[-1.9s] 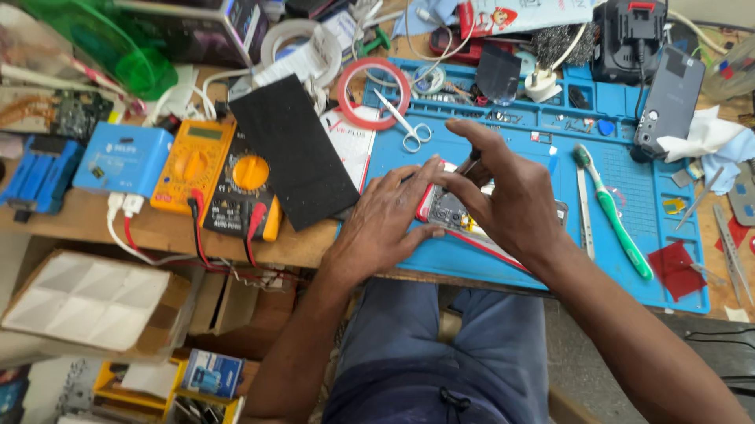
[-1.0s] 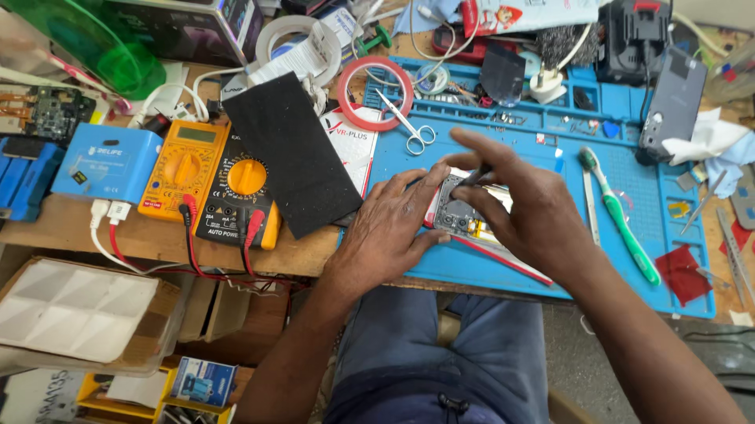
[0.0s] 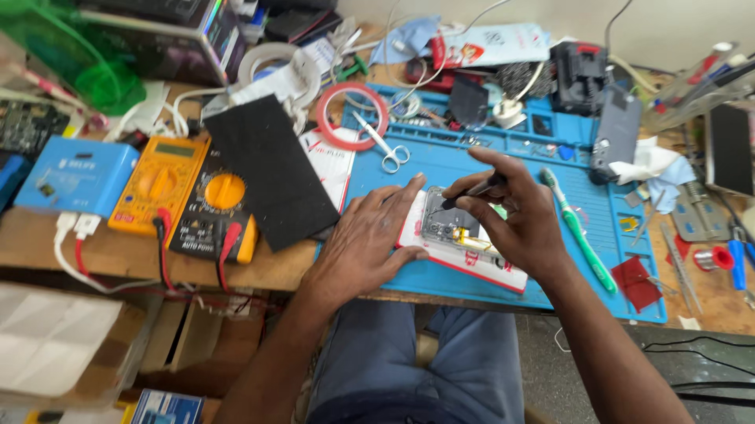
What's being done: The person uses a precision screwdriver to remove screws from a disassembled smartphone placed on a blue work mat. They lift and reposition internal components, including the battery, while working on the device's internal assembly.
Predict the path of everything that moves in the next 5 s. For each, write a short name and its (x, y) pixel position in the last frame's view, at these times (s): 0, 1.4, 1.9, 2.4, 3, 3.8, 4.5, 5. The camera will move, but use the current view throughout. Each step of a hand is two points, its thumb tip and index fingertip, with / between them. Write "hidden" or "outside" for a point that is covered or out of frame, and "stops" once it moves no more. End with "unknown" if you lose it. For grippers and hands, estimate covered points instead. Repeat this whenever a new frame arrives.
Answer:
black precision screwdriver: (474, 191) (517, 146) (476, 174) (476, 173) (476, 175) (477, 177) (453, 172) (445, 170)
right hand: (461, 205)/(470, 154) (512, 145)/(554, 98) (476, 175)/(502, 129) (473, 177)/(499, 129) (474, 178)/(500, 131) (474, 182)/(499, 136) (438, 169)/(452, 116) (435, 183)/(438, 125)

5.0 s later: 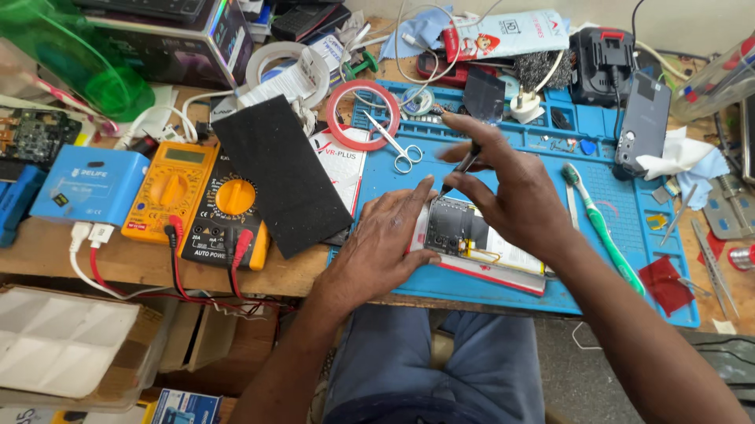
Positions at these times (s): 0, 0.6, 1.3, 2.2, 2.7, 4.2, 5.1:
black precision screwdriver: (460, 168) (464, 170) (588, 102) (532, 128) (498, 146) (496, 151) (461, 168)
left hand: (439, 259)/(425, 172) (439, 260)/(429, 177) (434, 259)/(440, 183) (434, 260)/(436, 177) (434, 253)/(434, 182) (444, 256)/(435, 182) (445, 261)/(430, 171)
right hand: (449, 181)/(454, 121) (443, 171)/(460, 114) (564, 107)/(619, 47) (525, 124)/(569, 69) (487, 137)/(517, 101) (482, 147)/(526, 102) (457, 174)/(457, 121)

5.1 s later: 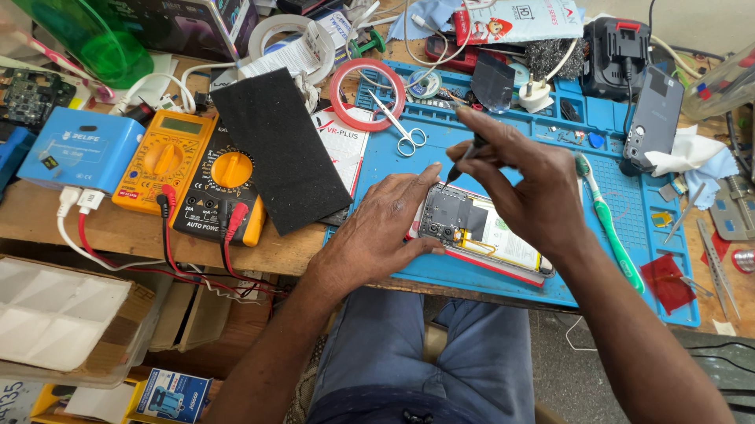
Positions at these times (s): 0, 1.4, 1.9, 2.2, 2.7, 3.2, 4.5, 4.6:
black precision screwdriver: (465, 158) (475, 152) (472, 149) (469, 152) (474, 152) (476, 148) (560, 108) (553, 107)
left hand: (446, 253)/(433, 162) (443, 247)/(441, 164) (446, 243)/(441, 173) (444, 244)/(442, 178) (445, 247)/(441, 176) (444, 244)/(444, 190) (445, 251)/(445, 199) (445, 252)/(444, 199)
right hand: (460, 165)/(461, 109) (461, 154)/(481, 103) (455, 158)/(470, 96) (459, 163)/(461, 100) (454, 155)/(471, 102) (460, 160)/(480, 102) (546, 108)/(592, 58) (537, 108)/(579, 58)

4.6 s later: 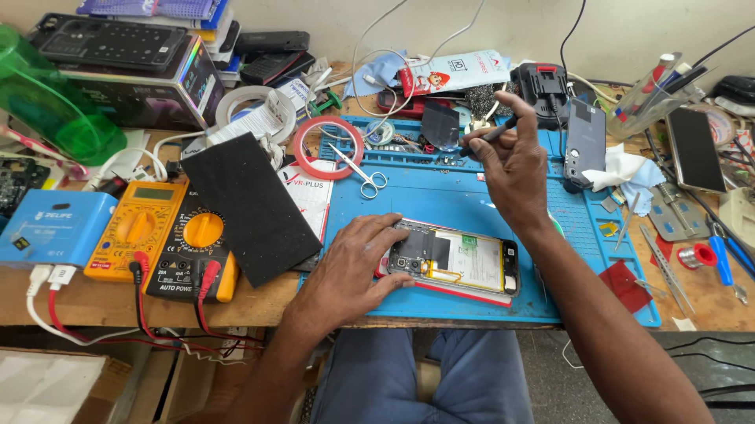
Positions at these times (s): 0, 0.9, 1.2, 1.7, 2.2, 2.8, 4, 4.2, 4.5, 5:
black precision screwdriver: (486, 139) (474, 179) (472, 182) (473, 183) (473, 185) (450, 199) (437, 206) (441, 202) (465, 179) (481, 139)
left hand: (409, 281)/(402, 231) (408, 277)/(405, 227) (409, 276)/(405, 227) (410, 276)/(406, 226) (409, 278)/(404, 227) (411, 279)/(406, 228) (408, 281)/(416, 239) stops
right hand: (473, 141)/(498, 97) (461, 170)/(487, 135) (459, 175)/(484, 140) (458, 176)/(484, 140) (461, 182)/(488, 144) (434, 201)/(446, 154) (422, 217)/(411, 163) (429, 213)/(430, 157) (455, 191)/(461, 166) (471, 140)/(497, 93)

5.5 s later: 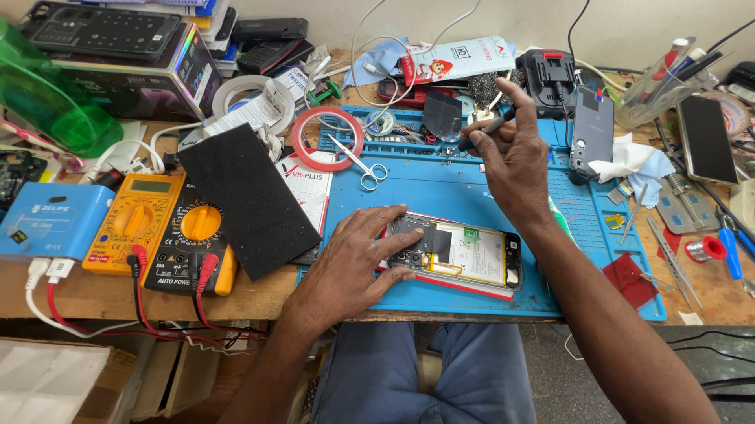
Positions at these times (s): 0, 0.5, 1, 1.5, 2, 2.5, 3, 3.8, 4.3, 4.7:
black precision screwdriver: (484, 132) (490, 138) (487, 188) (464, 197) (453, 199) (446, 202) (417, 204) (414, 207) (416, 196) (422, 200)
left hand: (413, 278)/(419, 233) (410, 273)/(417, 226) (411, 271)/(408, 219) (414, 274)/(392, 186) (414, 276)/(392, 187) (414, 275)/(392, 188) (410, 273)/(390, 187) (407, 276)/(387, 187) (409, 273)/(387, 183) (405, 272)/(389, 194)
right hand: (476, 133)/(503, 82) (482, 133)/(516, 85) (482, 186)/(511, 135) (460, 196)/(487, 141) (448, 201)/(473, 146) (437, 210)/(454, 157) (402, 213)/(398, 159) (404, 209)/(403, 151) (401, 212)/(398, 159) (423, 207)/(430, 141)

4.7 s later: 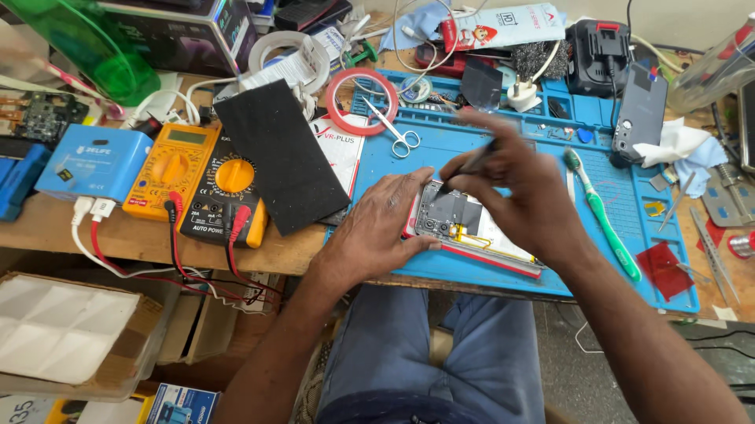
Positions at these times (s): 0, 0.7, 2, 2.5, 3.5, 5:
black precision screwdriver: (465, 171) (615, 154) (534, 132) (595, 165) (595, 207) (568, 191)
left hand: (436, 246)/(427, 166) (453, 281)/(456, 213) (492, 258)/(520, 224) (494, 254)/(514, 219) (499, 256)/(514, 222) (503, 263)/(515, 219)
right hand: (463, 180)/(480, 109) (607, 156)/(677, 112) (531, 132)/(568, 84) (594, 156)/(637, 122) (596, 199)/(630, 175) (551, 195)/(568, 142)

